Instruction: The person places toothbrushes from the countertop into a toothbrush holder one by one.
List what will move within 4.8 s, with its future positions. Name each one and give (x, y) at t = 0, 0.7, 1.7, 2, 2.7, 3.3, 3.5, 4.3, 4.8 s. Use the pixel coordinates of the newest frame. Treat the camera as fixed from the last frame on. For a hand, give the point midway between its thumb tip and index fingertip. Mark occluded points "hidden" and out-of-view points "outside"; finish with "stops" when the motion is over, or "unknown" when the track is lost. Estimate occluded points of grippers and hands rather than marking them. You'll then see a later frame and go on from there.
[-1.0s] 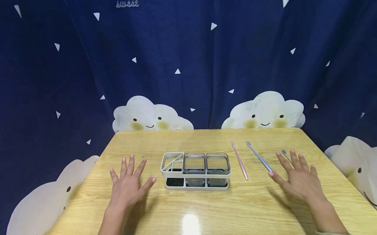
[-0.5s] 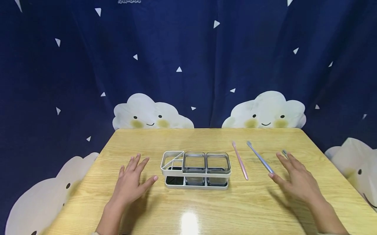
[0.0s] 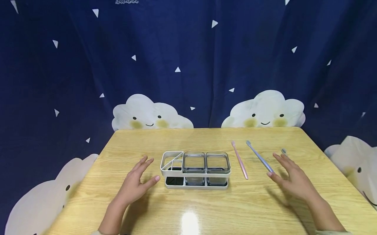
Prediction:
left hand: (158, 168) (161, 165) (166, 163) stops
right hand: (273, 162) (267, 160) (258, 155) (256, 154) (252, 154) (249, 153) (247, 152) (243, 152) (242, 154)

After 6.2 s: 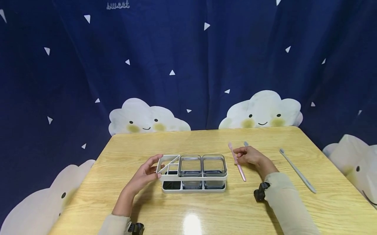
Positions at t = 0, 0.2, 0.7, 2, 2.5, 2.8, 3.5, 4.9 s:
pink toothbrush: (237, 161) (237, 161) (237, 161) (240, 158) (242, 155) (242, 154) (243, 152) (243, 144)
right hand: (236, 156) (235, 157) (236, 157) (239, 151) (240, 147) (242, 147) (245, 145) (247, 139)

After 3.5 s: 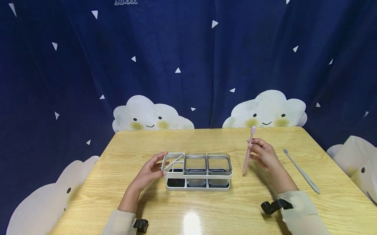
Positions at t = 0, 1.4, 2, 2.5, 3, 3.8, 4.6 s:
pink toothbrush: (249, 151) (250, 143) (248, 136) (242, 133) (231, 132) (214, 134) (198, 141)
right hand: (250, 144) (253, 139) (251, 132) (245, 130) (234, 129) (216, 131) (202, 137)

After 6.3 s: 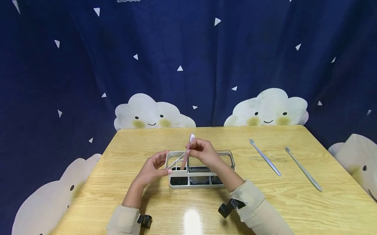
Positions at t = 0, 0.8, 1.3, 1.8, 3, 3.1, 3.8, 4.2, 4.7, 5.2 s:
pink toothbrush: (187, 153) (185, 160) stops
right hand: (189, 150) (187, 157) (186, 158) (198, 151) (222, 147) (224, 146) (239, 147) (248, 148) (259, 148) (263, 147)

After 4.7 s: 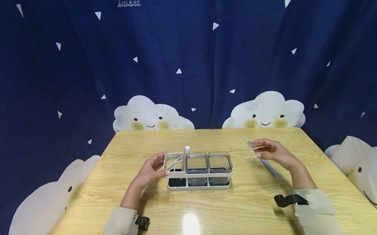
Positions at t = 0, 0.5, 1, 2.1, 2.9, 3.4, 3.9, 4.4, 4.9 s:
right hand: (256, 149) (260, 148) (261, 148) (259, 153) (255, 155) (255, 156) (254, 156) (254, 156) (258, 152)

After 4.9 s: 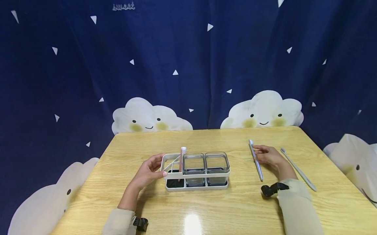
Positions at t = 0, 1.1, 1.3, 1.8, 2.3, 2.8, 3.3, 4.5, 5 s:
lavender-blue toothbrush: (256, 160) (255, 158) (254, 158) (252, 155) (248, 150) (244, 143) (244, 141) (223, 140) (212, 141)
right hand: (256, 152) (253, 150) (253, 150) (251, 148) (250, 144) (246, 139) (246, 138) (225, 138) (215, 139)

